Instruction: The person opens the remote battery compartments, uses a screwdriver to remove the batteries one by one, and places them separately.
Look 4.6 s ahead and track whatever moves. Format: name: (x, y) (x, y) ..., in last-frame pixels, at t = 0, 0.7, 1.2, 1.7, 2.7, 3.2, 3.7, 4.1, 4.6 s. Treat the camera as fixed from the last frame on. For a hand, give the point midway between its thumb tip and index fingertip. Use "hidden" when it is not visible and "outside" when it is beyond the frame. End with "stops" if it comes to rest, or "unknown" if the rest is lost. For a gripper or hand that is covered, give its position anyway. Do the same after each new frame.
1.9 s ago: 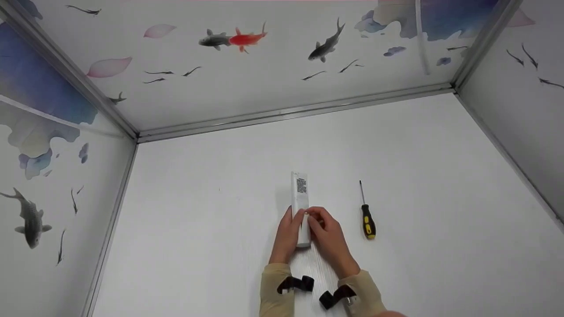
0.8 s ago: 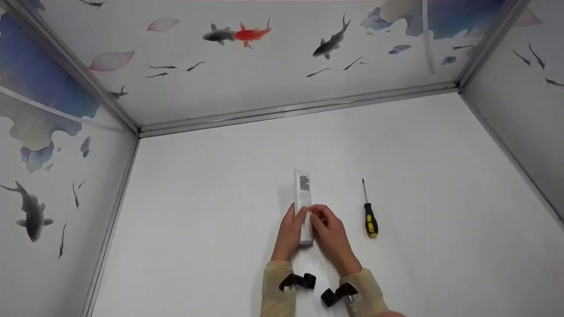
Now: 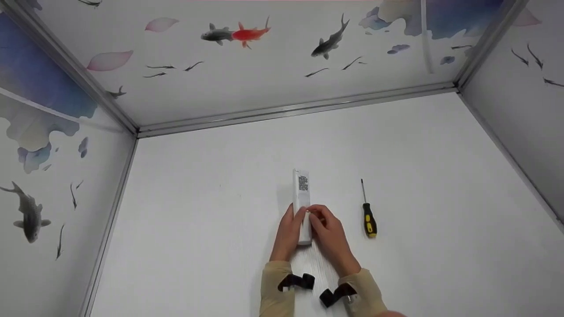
white battery cover: (306, 225) (306, 225) (307, 225) (308, 223) (321, 217) (321, 217) (326, 215) stops
right hand: (313, 212) (313, 212) (312, 213) (318, 211) (327, 205) (325, 205) (330, 204) (330, 205) (334, 204)

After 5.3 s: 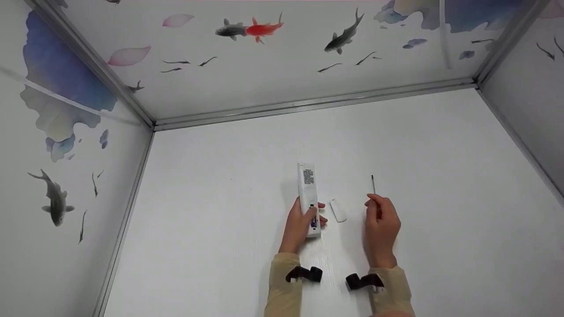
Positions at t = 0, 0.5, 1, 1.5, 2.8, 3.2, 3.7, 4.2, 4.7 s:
white remote control: (308, 199) (309, 199) (309, 200) (309, 200) (296, 194) (292, 193) (272, 191) (272, 187) (282, 188)
black and yellow screwdriver: (377, 205) (376, 206) (374, 205) (374, 203) (335, 219) (329, 222) stops
left hand: (317, 200) (318, 201) (317, 201) (317, 201) (304, 194) (304, 196) (290, 194) (288, 192) (296, 193)
right hand: (373, 199) (370, 201) (374, 201) (374, 198) (331, 216) (324, 219) stops

